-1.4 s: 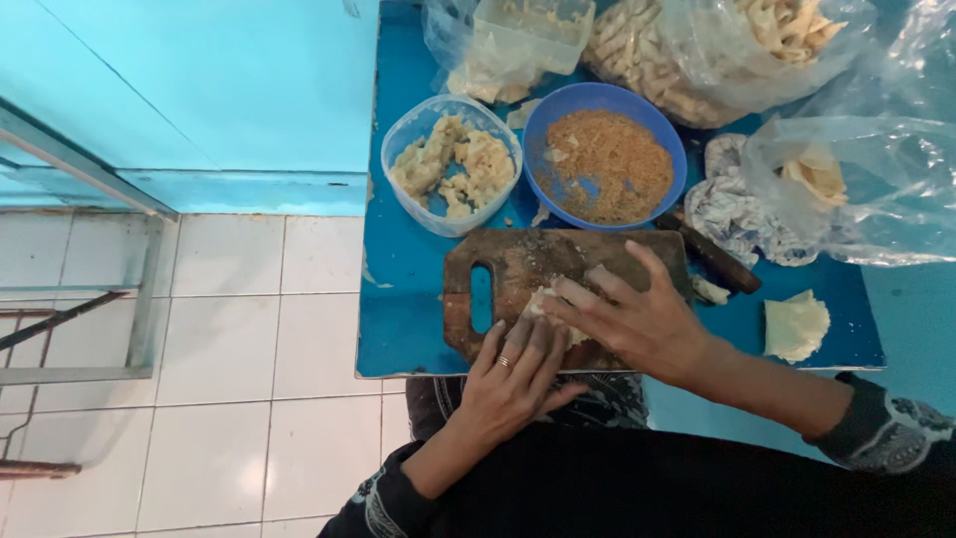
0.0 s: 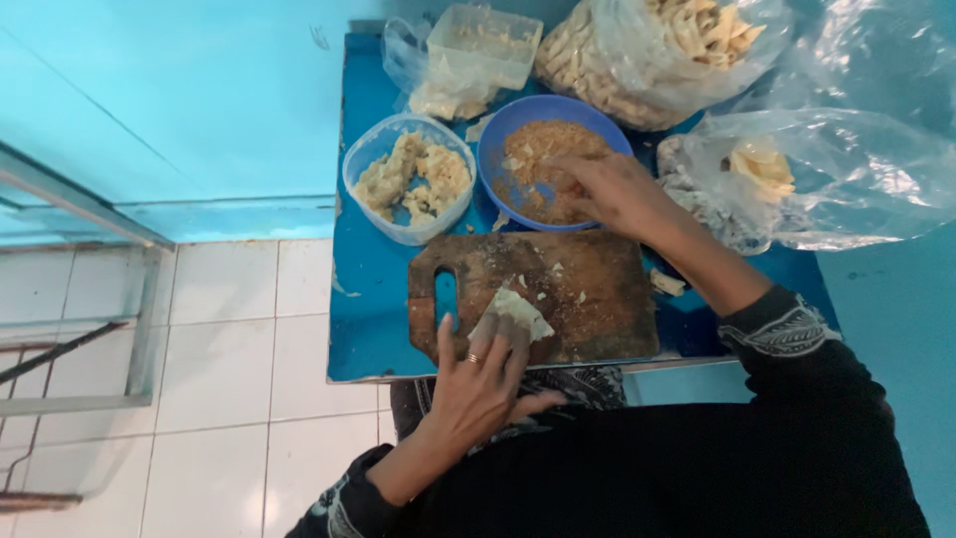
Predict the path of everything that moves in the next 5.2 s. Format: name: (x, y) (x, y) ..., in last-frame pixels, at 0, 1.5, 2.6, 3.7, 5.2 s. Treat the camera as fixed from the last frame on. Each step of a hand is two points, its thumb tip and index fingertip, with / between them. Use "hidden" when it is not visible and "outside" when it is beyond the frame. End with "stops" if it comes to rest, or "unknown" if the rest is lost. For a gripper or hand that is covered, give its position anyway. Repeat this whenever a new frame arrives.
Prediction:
thin pastry wrapper: (517, 314) (512, 317) (514, 312) (516, 305) (520, 291)
left hand: (559, 398)/(515, 334) (498, 342)/(493, 335) (499, 340)/(500, 324) (509, 323)/(504, 314) (511, 311)/(499, 291)
right hand: (571, 204)/(551, 163) (545, 331)/(548, 315) (532, 369)/(531, 328) (529, 325)/(533, 315) (519, 280)/(532, 270)

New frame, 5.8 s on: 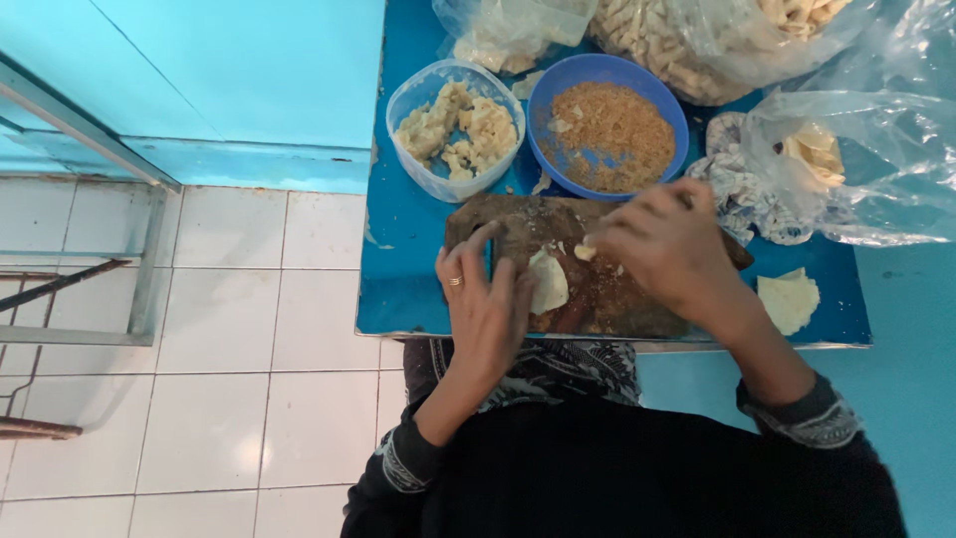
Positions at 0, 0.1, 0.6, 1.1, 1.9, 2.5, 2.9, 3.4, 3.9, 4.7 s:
thin pastry wrapper: (586, 253) (576, 263) (539, 305) (537, 306) outside hidden hidden hidden hidden hidden
thin pastry wrapper: (547, 282) (544, 283) (532, 279) (532, 279) (525, 281) (530, 283) (530, 283) (535, 282) (531, 280) (532, 266)
left hand: (529, 277)/(516, 265) (532, 277)/(519, 260) (522, 317)/(518, 306) (513, 324)/(515, 308) (500, 305)/(498, 290) (503, 313)/(486, 304) (506, 301)/(499, 300) (505, 301)/(506, 292) (522, 297)/(515, 287) (521, 282)/(509, 277)
right hand: (610, 246)/(596, 240) (589, 274)/(583, 262) (551, 316)/(552, 287) (534, 316)/(535, 299) (771, 15)/outside (581, 186)/(576, 164) (585, 167)/(592, 140) (572, 294)/(573, 276) (554, 292)/(552, 280) (539, 283)/(548, 278)

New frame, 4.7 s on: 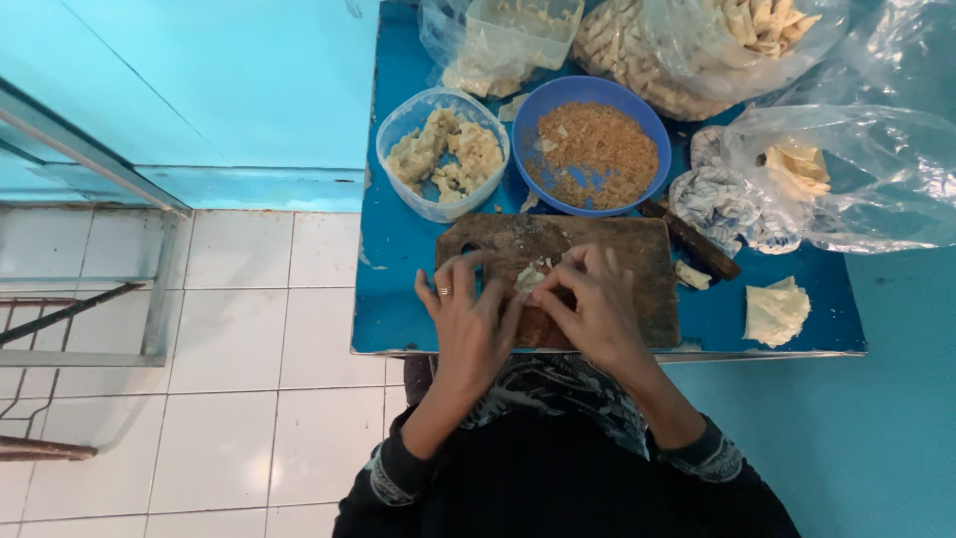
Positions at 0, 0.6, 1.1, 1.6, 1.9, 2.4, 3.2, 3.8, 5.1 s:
thin pastry wrapper: (529, 281) (530, 304) (526, 301) (538, 298) (521, 289) (522, 295) (530, 304) (508, 295) (499, 313)
dark kitchen knife: (693, 241) (693, 241) (693, 241) (693, 241) (693, 241) (693, 241) (693, 241) (674, 228) (555, 345)
left hand: (519, 297)/(507, 292) (516, 320)/(509, 312) (520, 321)/(519, 307) (515, 306)/(514, 296) (500, 292)/(496, 287) (502, 300)/(503, 284) (522, 320)/(515, 301) (499, 306)/(498, 291) (499, 320)/(496, 313)
right hand: (537, 297)/(546, 292) (534, 323)/(542, 317) (533, 318)/(539, 309) (537, 309)/(542, 289) (531, 280)/(538, 273) (532, 304)/(534, 289) (722, 253)/(733, 233) (670, 250)/(675, 216) (603, 380)/(587, 349)

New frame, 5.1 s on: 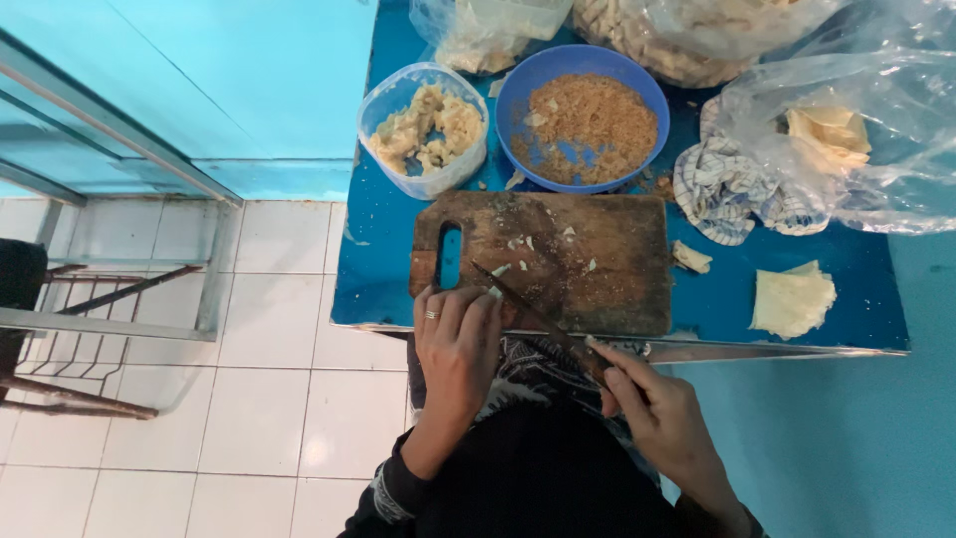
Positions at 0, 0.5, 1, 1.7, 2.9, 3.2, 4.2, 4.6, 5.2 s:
thin pastry wrapper: (491, 294) (496, 297) (504, 273) (514, 240) hidden hidden hidden hidden hidden
dark kitchen knife: (556, 332) (576, 359) (538, 339) (707, 209) (696, 204) stops
stack of pastry wrappers: (793, 300) (793, 300) (793, 300) (793, 300) (793, 300) (761, 296) (555, 298) (568, 260) (549, 280)
left hand: (496, 303)/(491, 296) (499, 306)/(495, 297) (499, 312)/(496, 300) (498, 231)/(513, 230) (455, 279)/(446, 243) (426, 281)/(424, 263) (515, 290)/(494, 239) (442, 284)/(424, 253) (528, 277)/(534, 266)
right hand: (611, 373)/(597, 340) (601, 400)/(599, 354) (578, 409)/(572, 358) (708, 242)/(731, 220) (774, 155)/(777, 110) (755, 314)/(739, 259) (551, 291)/(546, 255) (567, 263)/(568, 226) (547, 263)/(542, 222)

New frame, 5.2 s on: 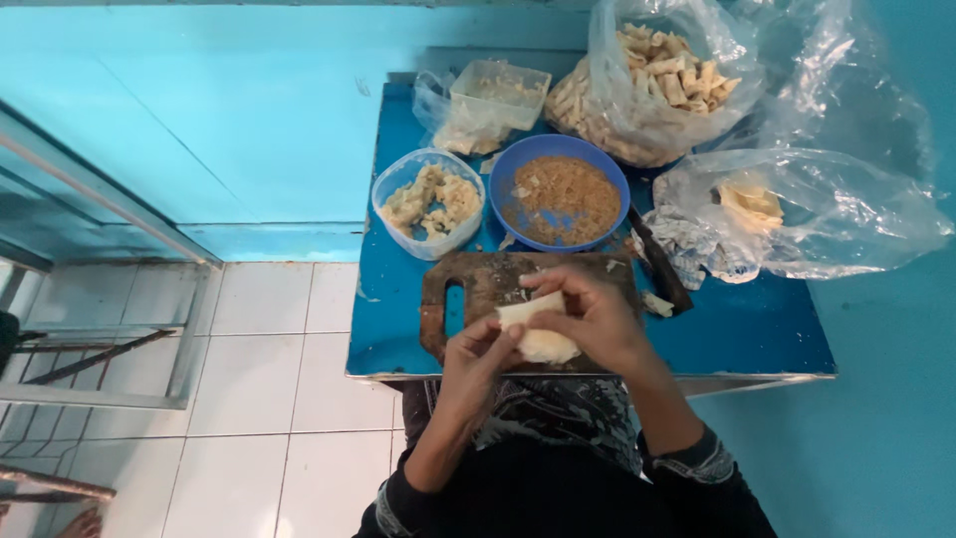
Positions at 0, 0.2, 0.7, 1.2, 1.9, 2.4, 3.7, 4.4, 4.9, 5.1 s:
stack of pastry wrappers: (538, 329) (512, 318) (501, 327) (498, 333) (407, 325) (400, 321) stops
thin pastry wrapper: hidden hidden hidden hidden (515, 299) (533, 316) (510, 317) (533, 315) stops
left hand: (516, 328)/(520, 317) (500, 325)/(505, 324) (508, 331)/(500, 328) (500, 333)/(496, 330) (405, 327)/(388, 303) (416, 328)/(403, 310) (504, 344)/(505, 320) (523, 350)/(526, 321) (514, 351)/(520, 324) (513, 347)/(518, 321)
right hand: (533, 314)/(527, 278) (534, 328)/(539, 290) (533, 326)/(528, 315) (527, 330)/(525, 327) (525, 320)/(525, 310) (558, 312)/(552, 302) (526, 311)/(515, 272) (480, 247)/(480, 235) (460, 253)/(466, 245) (458, 261)/(451, 227)

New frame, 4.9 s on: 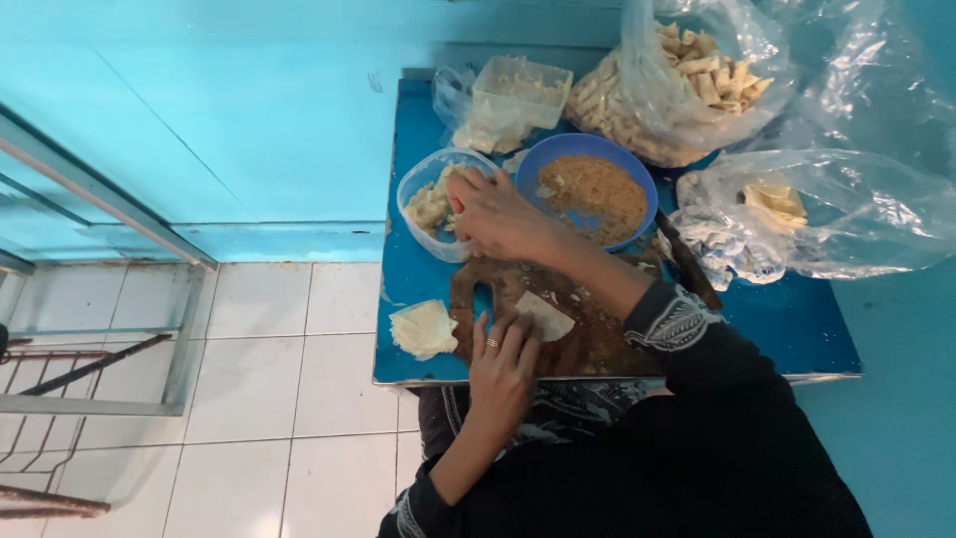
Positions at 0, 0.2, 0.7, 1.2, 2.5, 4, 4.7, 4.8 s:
thin pastry wrapper: (544, 315) (541, 314) (541, 324) (544, 322) (541, 334) (539, 334) (532, 314) (532, 315)
left hand: (530, 353)/(536, 325) (529, 349)/(534, 322) (536, 363)/(541, 329) (532, 360)/(538, 328) (516, 351)/(508, 341) (515, 370)/(522, 342) (520, 336)/(516, 327) (523, 343)/(518, 333)
right hand: (471, 253)/(478, 245) (471, 262)/(466, 228) (560, 327)/(526, 306) (602, 280)/(576, 273) (619, 186)/(620, 160) (561, 354)/(551, 335) (536, 338)/(547, 325) (541, 338)/(546, 326)

